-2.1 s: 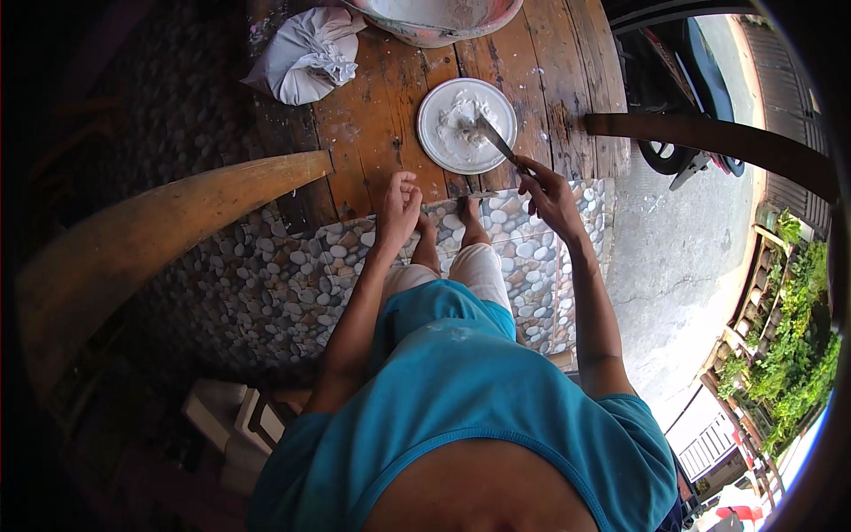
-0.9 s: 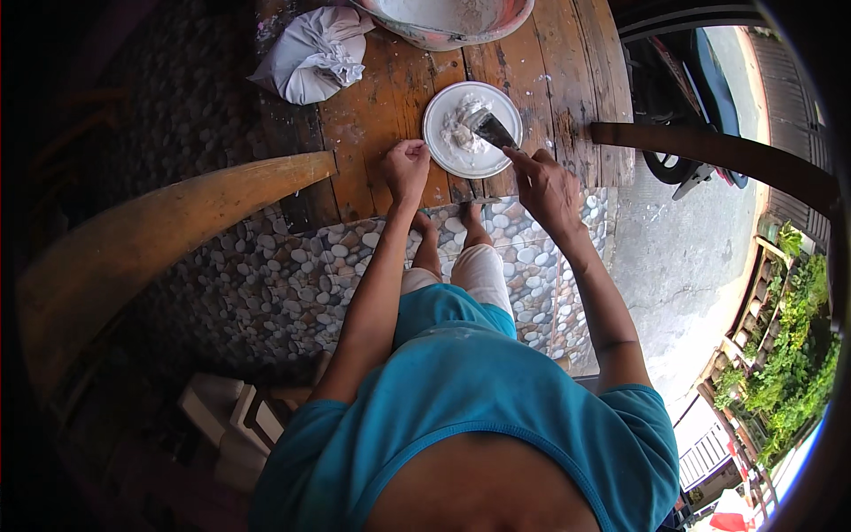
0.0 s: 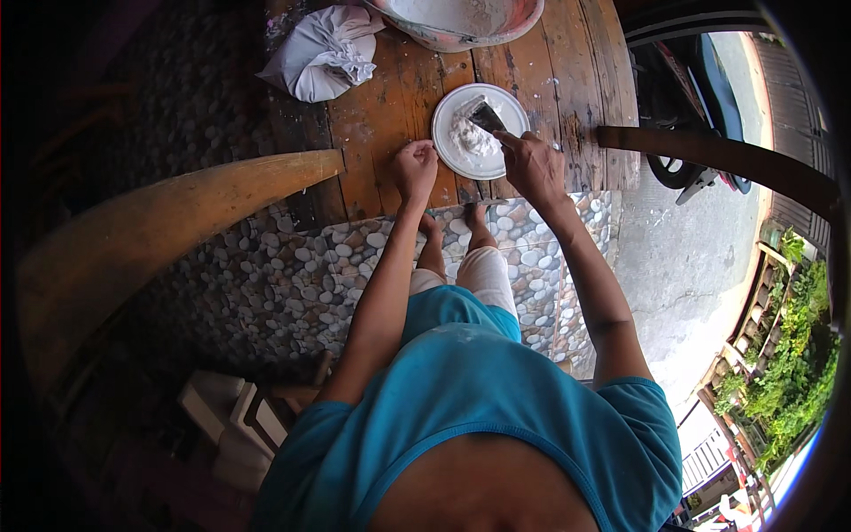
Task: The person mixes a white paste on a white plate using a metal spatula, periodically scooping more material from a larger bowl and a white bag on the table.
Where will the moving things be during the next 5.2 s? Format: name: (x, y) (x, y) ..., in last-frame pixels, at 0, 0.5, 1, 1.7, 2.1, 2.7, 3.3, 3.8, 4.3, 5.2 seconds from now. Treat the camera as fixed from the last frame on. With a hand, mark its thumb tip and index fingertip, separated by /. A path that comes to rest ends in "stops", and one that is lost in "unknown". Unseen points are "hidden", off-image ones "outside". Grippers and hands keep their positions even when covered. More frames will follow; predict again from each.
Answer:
metal spatula with dark handle: (500, 130) (509, 145) (500, 157) (510, 154) (509, 145) (515, 147) (511, 158) (516, 156) (530, 164) (551, 154)
right hand: (509, 146)/(500, 136) (517, 160)/(508, 149) (514, 170)/(501, 159) (518, 164)/(505, 155) (516, 158)/(506, 147) (530, 168)/(524, 155) (521, 183)/(517, 161) (531, 178)/(527, 163) (548, 173)/(536, 169) (569, 156)/(559, 157)

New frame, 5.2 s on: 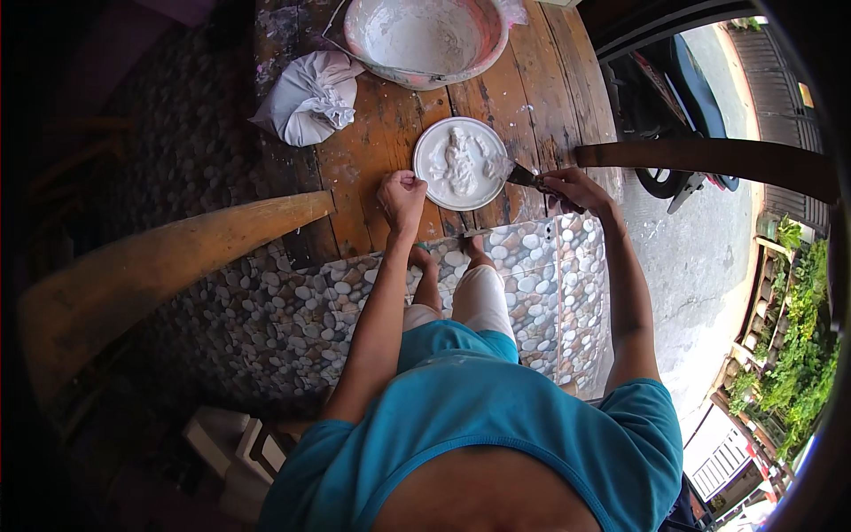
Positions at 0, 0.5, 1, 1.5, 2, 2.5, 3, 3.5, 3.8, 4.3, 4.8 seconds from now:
metal spatula with dark handle: (529, 180) (504, 145) (491, 126) (481, 140) (491, 163) (495, 142) (496, 132) (473, 114) (469, 139) (490, 123) (459, 119)
round white plate: (461, 164) (445, 159) (445, 157) (444, 154) (444, 154) (444, 155) (440, 160) (447, 152) (440, 155) stops
left hand: (421, 181)/(414, 178) (396, 168)/(389, 158) (396, 162)/(391, 150) (392, 177)/(386, 169) (419, 200)/(414, 197) (418, 188)/(410, 187) (399, 174)/(389, 169) (400, 162)/(393, 153) (395, 157)/(390, 147) (396, 156)/(399, 137) (396, 148)/(404, 129)
right hand: (546, 180)/(538, 182) (517, 140)/(511, 143) (503, 111)/(502, 120) (501, 140)/(487, 135) (518, 181)/(506, 170) (519, 150)/(514, 141) (517, 119)/(510, 124) (487, 102)/(480, 108) (496, 139)/(482, 132) (509, 112)/(503, 113) (471, 106)/(473, 110)

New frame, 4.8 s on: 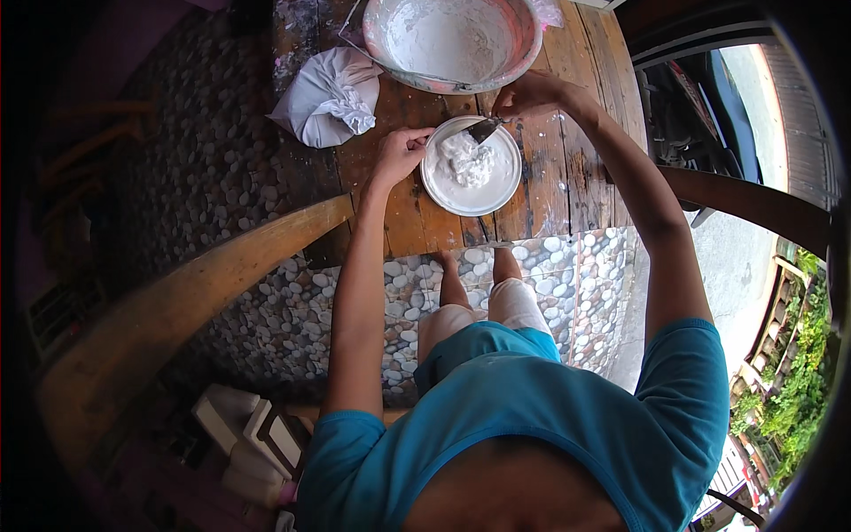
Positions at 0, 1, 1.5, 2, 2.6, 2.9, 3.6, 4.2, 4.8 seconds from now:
metal spatula with dark handle: (491, 125) (501, 167) (502, 181) (501, 180) (499, 196) (496, 189) (504, 203) stops
left hand: (423, 149)/(433, 129) (425, 213)/(419, 200) (413, 230)/(409, 217) (403, 237)/(399, 225) (333, 253)/(319, 243) (255, 258)/(253, 239) (397, 229)/(393, 216) stops
right hand: (504, 112)/(506, 116) (524, 178)/(520, 172) (521, 195)/(515, 183) (520, 198)/(516, 188) (512, 213)/(507, 201) (514, 210)/(507, 198) (519, 207)/(510, 213) (521, 221)/(511, 204) (524, 218)/(516, 206)

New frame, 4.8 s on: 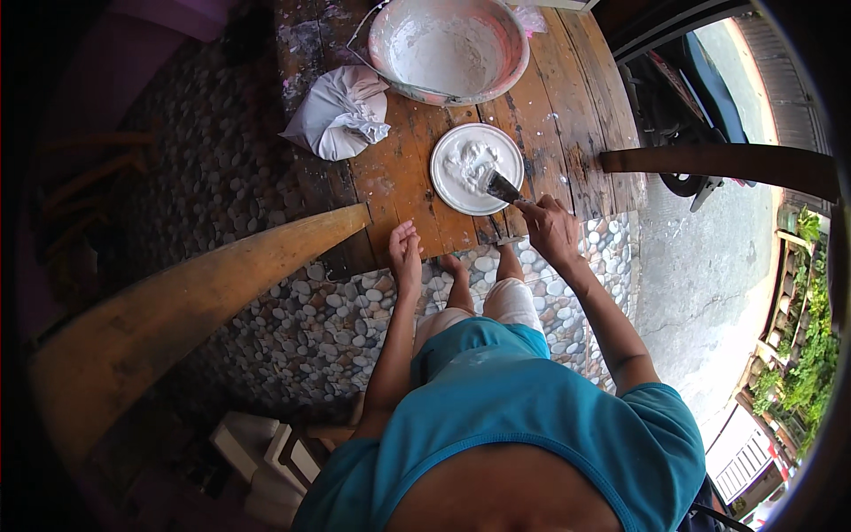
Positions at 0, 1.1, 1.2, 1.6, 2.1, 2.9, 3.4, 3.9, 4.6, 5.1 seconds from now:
metal spatula with dark handle: (513, 197) (505, 179) (507, 178) (509, 176) (545, 163) (519, 79) (504, 91) (524, 70) (512, 176) (524, 196)
pink bucket with wire handle: (448, 48) (448, 48) (448, 48) (448, 48) (446, 45) (497, 49) (511, 55) (466, 43) (457, 41) (457, 41)
left hand: (411, 231)/(410, 222) (415, 224)/(414, 212) (417, 224)/(413, 212) (412, 198)/(404, 184) (389, 89)/(376, 81) (460, 92)/(440, 73) (478, 99)/(460, 76) (419, 70)/(404, 58) (414, 169)/(396, 151) (419, 174)/(414, 156)
right hand: (531, 211)/(522, 201) (525, 205)/(523, 193) (527, 201)/(525, 190) (529, 195)/(528, 185) (576, 171)/(564, 168) (535, 82)/(535, 75) (521, 102)/(512, 90) (551, 93)/(542, 75) (542, 200)/(527, 180) (538, 211)/(535, 195)

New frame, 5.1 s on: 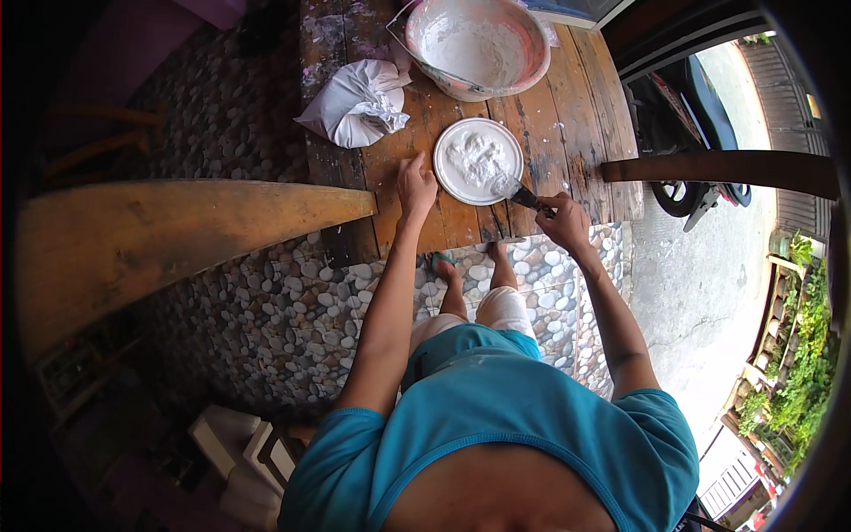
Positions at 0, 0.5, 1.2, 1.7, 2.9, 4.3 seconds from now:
metal spatula with dark handle: (528, 198) (510, 167) (512, 200) (500, 173) (511, 179) (494, 158)
right hand: (541, 214)/(539, 198) (529, 193)/(524, 173) (535, 223)/(514, 205) (514, 192)/(500, 177) (526, 198)/(509, 185) (509, 177)/(493, 165)

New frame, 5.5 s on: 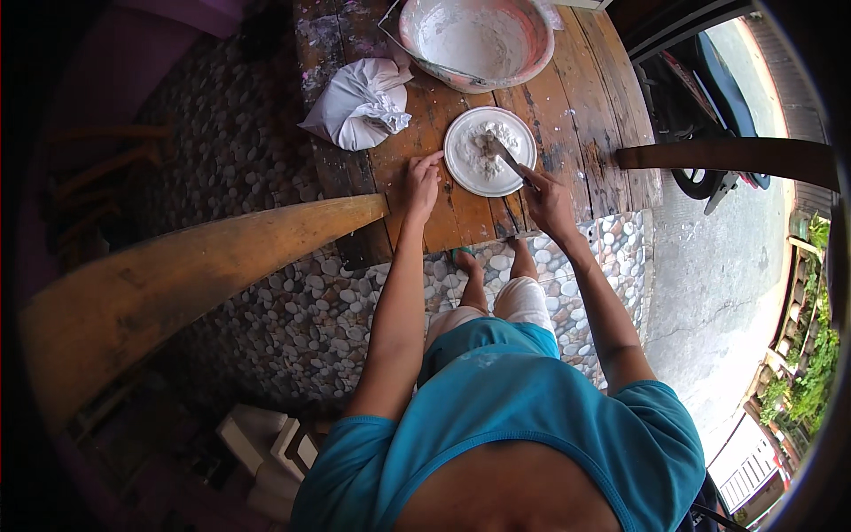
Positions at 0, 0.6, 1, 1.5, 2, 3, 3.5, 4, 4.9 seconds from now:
metal spatula with dark handle: (511, 161) (510, 169) (516, 170) (538, 189) (539, 164) (552, 166) (535, 148) (518, 155) (532, 147)
left hand: (431, 165)/(441, 152) (431, 164)/(440, 152) (445, 166)/(441, 152) (445, 166)/(439, 148) (441, 159)/(442, 138) (461, 189)/(447, 179) (437, 174)/(434, 156) (430, 160)/(426, 144) (435, 170)/(433, 157)
right hand: (529, 186)/(521, 165) (529, 201)/(520, 174) (536, 200)/(527, 173) (548, 199)/(542, 191) (552, 171)/(542, 163) (568, 169)/(559, 166) (554, 143)/(543, 145) (540, 162)/(518, 155) (551, 139)/(542, 140)

